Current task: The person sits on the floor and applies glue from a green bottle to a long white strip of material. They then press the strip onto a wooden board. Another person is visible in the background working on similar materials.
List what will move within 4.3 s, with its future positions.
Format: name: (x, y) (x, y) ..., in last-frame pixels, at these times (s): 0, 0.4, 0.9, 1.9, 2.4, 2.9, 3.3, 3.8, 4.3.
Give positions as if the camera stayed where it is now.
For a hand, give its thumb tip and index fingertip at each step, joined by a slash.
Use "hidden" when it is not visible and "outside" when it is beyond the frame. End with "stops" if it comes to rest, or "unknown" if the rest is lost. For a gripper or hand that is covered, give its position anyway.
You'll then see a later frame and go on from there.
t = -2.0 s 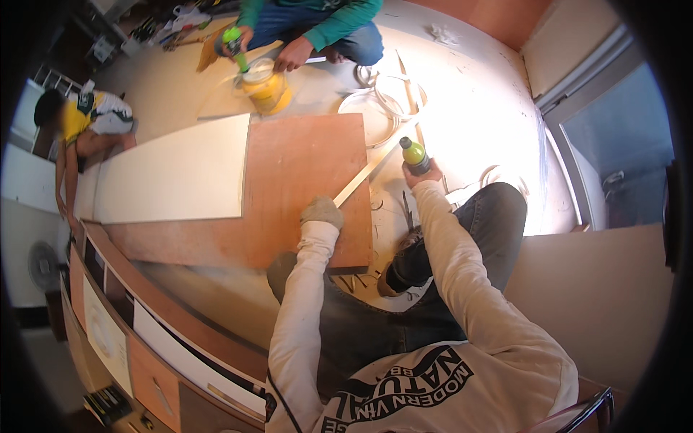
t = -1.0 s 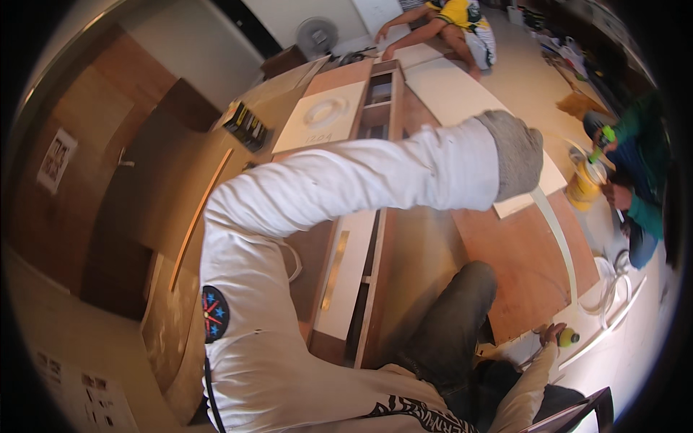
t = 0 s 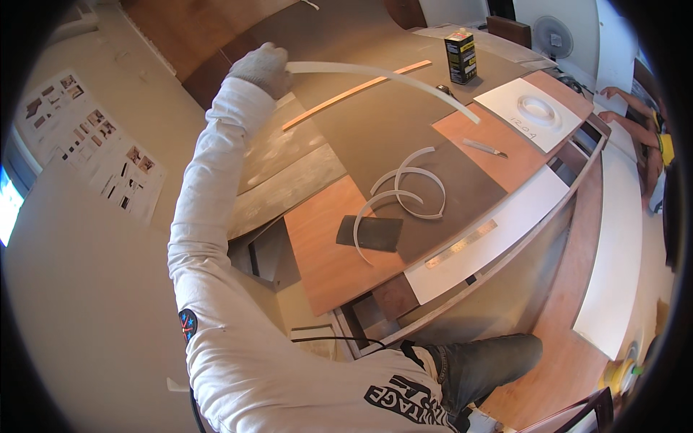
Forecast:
long edging strip with yellowish glue coating: (384, 74) (319, 111) (309, 166) (286, 192) (283, 182) (288, 180) hidden hidden hidden
left hand: (283, 72)/(276, 65) (233, 117)/(225, 110) (258, 209)/(253, 207) (296, 252)/(287, 260) (290, 231)/(282, 234) (301, 246)/(285, 240) (368, 215)/(368, 203) (452, 208)/(457, 194) (498, 287)/(511, 279)

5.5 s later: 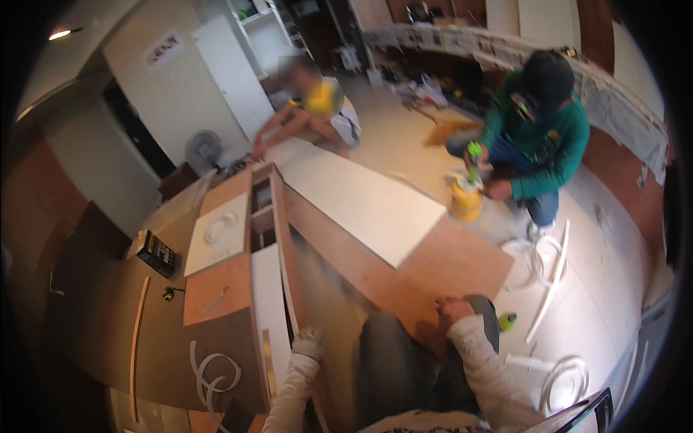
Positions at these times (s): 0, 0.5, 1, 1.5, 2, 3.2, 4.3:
curled white edging strip: hidden hidden hidden hidden hidden (625, 324) (340, 319)
left hand: (324, 340)/(320, 329) (314, 337)/(313, 328) (316, 336)/(314, 327) (308, 331)/(309, 324) (315, 335)/(310, 330) (320, 336)/(318, 330) (380, 338)/(382, 313)
right hand: (440, 309)/(441, 305) (387, 360)/(385, 353) (390, 353)/(388, 348) (400, 332)/(409, 334) (471, 353)/(465, 363) (608, 331)/(609, 329) (390, 362)/(403, 326)

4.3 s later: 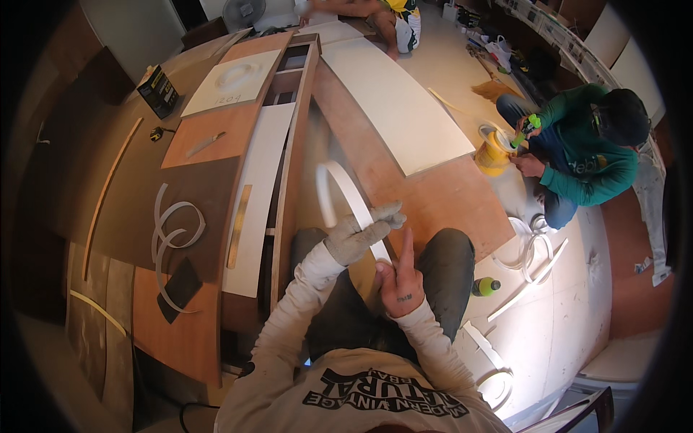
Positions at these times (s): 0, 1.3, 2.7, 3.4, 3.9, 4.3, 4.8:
curled white edging strip: (349, 193) (353, 254) (329, 234) (346, 220) (358, 209) (374, 215) (417, 195)
left hand: (385, 231)/(395, 206) (294, 155)/(301, 145) (330, 244)/(339, 210) (338, 230)/(344, 205) (357, 271)/(369, 246) (366, 307)/(383, 281) (346, 374)/(376, 334)
right hand: (383, 265)/(412, 231) (429, 354)/(435, 323) (328, 239)/(326, 243) (329, 238)/(323, 229) (348, 212)/(349, 220) (367, 212)/(365, 214) (396, 195)/(393, 198)

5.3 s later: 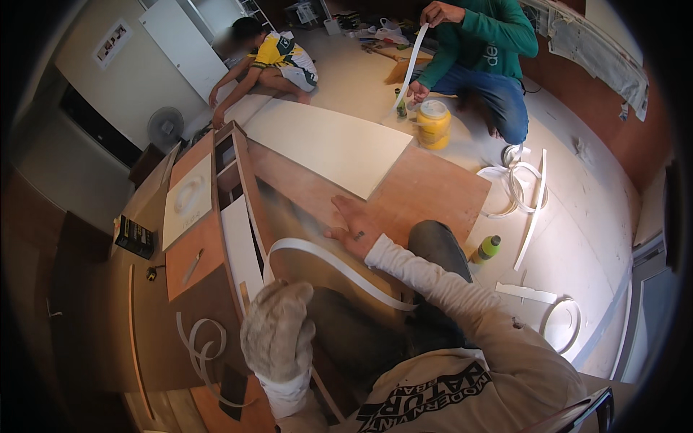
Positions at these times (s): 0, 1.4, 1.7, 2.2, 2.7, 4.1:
curled white edging strip: (319, 253) (289, 303) (285, 299) (322, 269) (330, 301) (344, 295)
left hand: (306, 322)/(292, 293) (343, 318)/(351, 282) (343, 317)/(340, 284) (325, 300)/(313, 272) (300, 278)/(285, 257) (273, 247)/(272, 234)
right hand: (328, 227)/(333, 205) (339, 327)/(331, 320) (341, 327)/(340, 332) (332, 322)/(333, 330) (360, 311)/(353, 306) (429, 332)/(437, 343)

